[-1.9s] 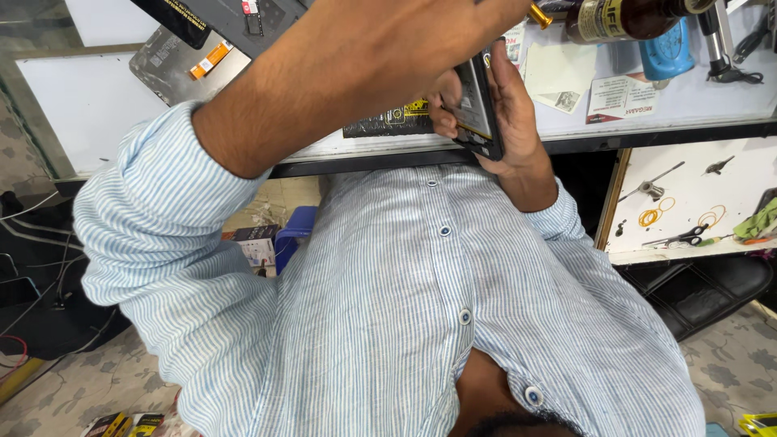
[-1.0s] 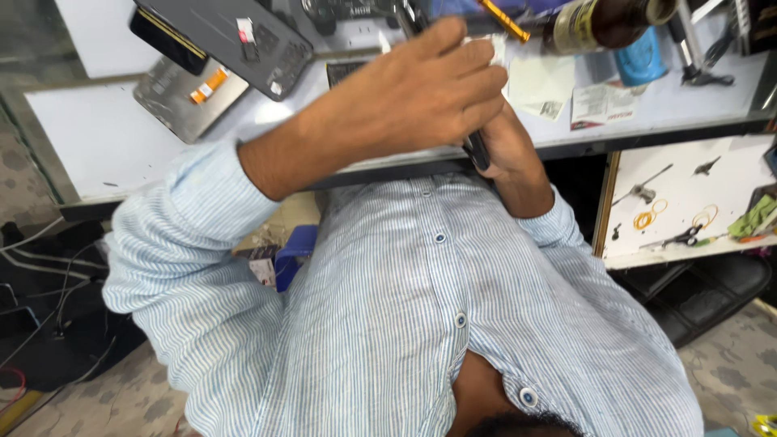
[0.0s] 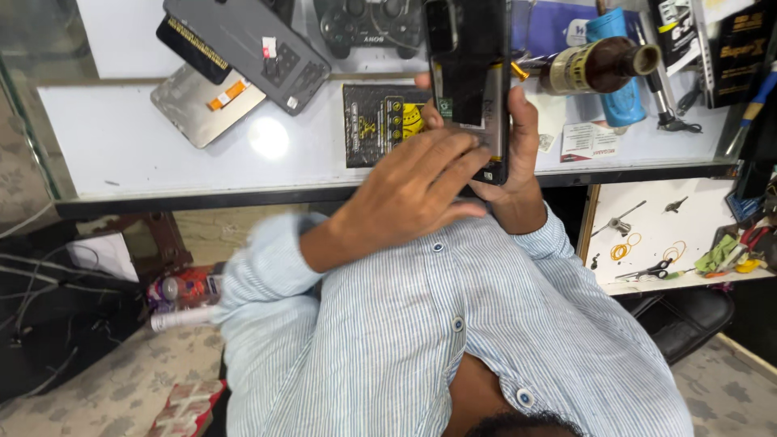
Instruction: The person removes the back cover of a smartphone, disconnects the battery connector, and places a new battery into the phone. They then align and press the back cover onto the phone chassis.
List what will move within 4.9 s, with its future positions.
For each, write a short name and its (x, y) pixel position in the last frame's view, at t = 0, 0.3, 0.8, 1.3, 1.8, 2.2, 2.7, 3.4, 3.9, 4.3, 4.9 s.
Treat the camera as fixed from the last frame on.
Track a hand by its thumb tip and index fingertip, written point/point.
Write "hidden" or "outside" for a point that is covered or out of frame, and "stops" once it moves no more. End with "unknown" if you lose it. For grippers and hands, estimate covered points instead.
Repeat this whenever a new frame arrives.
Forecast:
opened Oppo smartphone with exposed battery: (470, 87) (469, 80) (467, 88) (477, 94) (478, 103) (481, 96) (474, 107) (453, 119) (459, 162) (442, 134) (441, 134)
black phone back frame with camera cover: (470, 79) (469, 73) (466, 82) (474, 89) (460, 99) (394, 121) (254, 110) (185, 100) (137, 57) stops
left hand: (480, 203)/(479, 148) (464, 168)/(473, 151) (459, 168)/(471, 147) (450, 167)/(453, 155) (438, 170)/(441, 163) (382, 161)/(384, 152) (234, 125)/(231, 109) (193, 128)/(183, 116) (433, 161)/(461, 112) (439, 168)/(436, 93) (439, 185)/(425, 98)
right hand: (523, 87)/(448, 72) (532, 75)/(436, 66) (530, 71)/(432, 80) (536, 70)/(448, 69) (542, 71)/(447, 73) (543, 72)/(457, 74) (529, 86)/(449, 88) (507, 92)/(438, 102) (460, 156)/(443, 141) (464, 185)/(459, 99) (455, 183)/(464, 100)

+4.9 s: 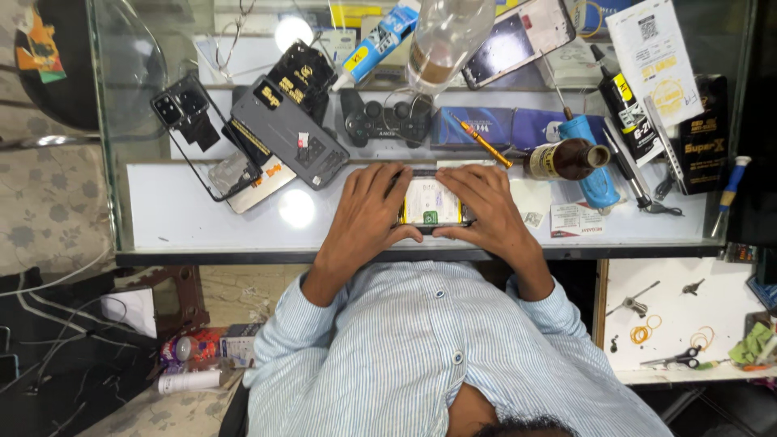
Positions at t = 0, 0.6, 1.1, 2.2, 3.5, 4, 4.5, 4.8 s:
left hand: (421, 240)/(408, 173) (419, 215)/(404, 190) (414, 213)/(401, 186) (415, 215)/(401, 186) (417, 242)/(405, 186) stops
right hand: (436, 240)/(440, 175) (432, 241)/(436, 181) (427, 240)/(431, 184) (423, 239)/(425, 187) (423, 248)/(426, 188) (426, 247)/(429, 189) (426, 245)/(425, 195) (427, 241)/(424, 196)

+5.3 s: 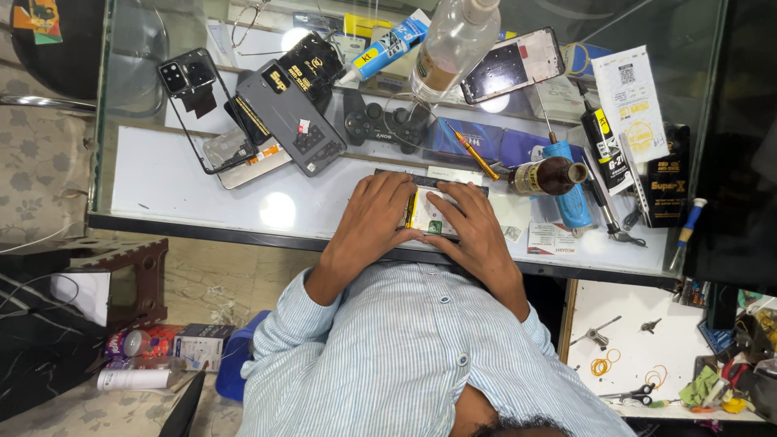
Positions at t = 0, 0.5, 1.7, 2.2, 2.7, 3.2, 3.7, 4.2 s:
right hand: (426, 242)/(430, 195) (423, 244)/(430, 189) (427, 246)/(433, 188) (428, 247)/(434, 191) (428, 246)/(434, 192) (426, 255)/(434, 197) stops

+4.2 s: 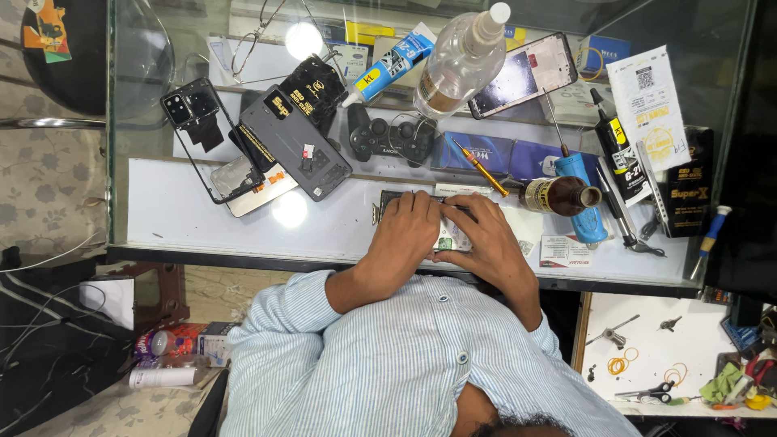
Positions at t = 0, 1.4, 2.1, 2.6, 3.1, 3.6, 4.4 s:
left hand: (424, 238)/(424, 208) (430, 248)/(428, 197) (429, 248)/(423, 187) (434, 230)/(431, 192) (426, 217)/(423, 200) (417, 202)/(417, 199) (420, 204)/(421, 196)
right hand: (433, 263)/(442, 207) (438, 257)/(441, 204) (439, 253)/(445, 200) (435, 253)/(454, 194) stops

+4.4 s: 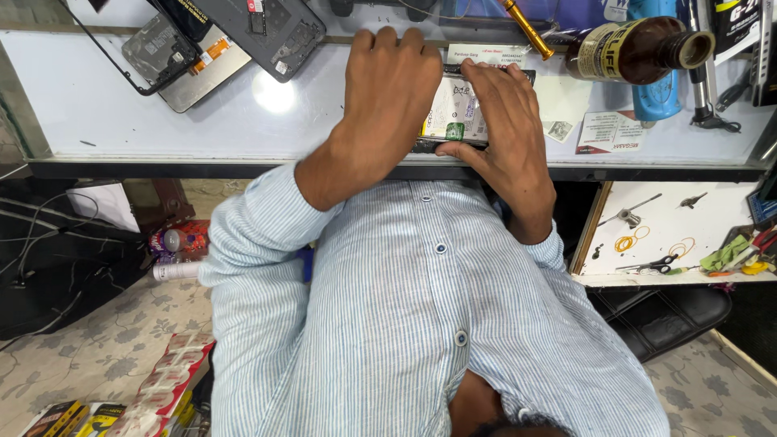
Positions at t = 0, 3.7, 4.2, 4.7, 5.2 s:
opened Oppo smartphone with exposed battery: (444, 109) (459, 111) (477, 105) (489, 103) (490, 111)
left hand: (414, 83)/(415, 69) (418, 137)/(419, 70) (416, 140)/(424, 64) (418, 145)/(423, 68) (425, 148)/(422, 65)

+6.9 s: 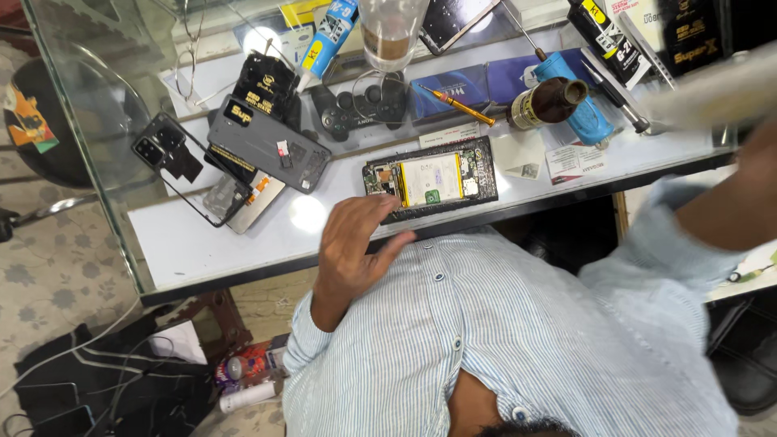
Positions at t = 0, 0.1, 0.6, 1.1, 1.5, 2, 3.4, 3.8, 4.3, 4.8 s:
white padded sleeve with QR code: hidden (661, 159) (471, 171) (426, 168) (502, 201) (711, 164) (636, 92) stops
black replacement screen with green backing: hidden hidden (373, 179) (397, 200) (414, 214) (418, 191) (459, 142) (442, 177) (428, 154) (524, 127)
left hand: (416, 239)/(390, 198) (432, 261)/(406, 200) (408, 197)/(418, 181) (374, 193)/(375, 175) (428, 202)/(439, 190) (377, 204)/(383, 186) (427, 228)/(422, 193) (427, 164)/(423, 118) (458, 224)/(461, 214) (449, 206)/(425, 158)

